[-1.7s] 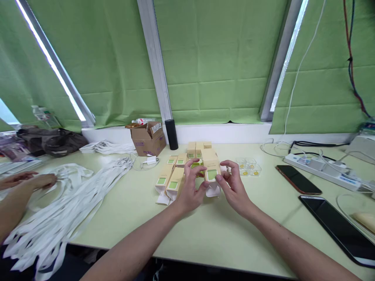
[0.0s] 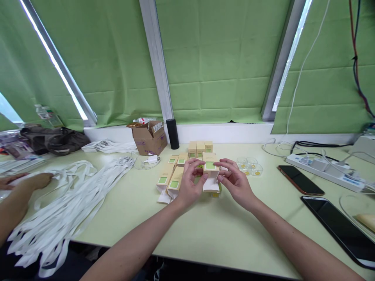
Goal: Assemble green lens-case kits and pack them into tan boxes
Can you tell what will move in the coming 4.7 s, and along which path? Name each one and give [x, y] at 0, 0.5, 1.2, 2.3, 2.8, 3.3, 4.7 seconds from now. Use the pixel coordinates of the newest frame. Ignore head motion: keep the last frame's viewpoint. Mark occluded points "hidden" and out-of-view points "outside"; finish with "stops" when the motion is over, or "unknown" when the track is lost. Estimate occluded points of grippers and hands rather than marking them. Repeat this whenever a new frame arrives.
tan box with green label: [210, 166] [211, 167] [213, 167] [209, 167] [209, 166] [211, 166] [212, 156]

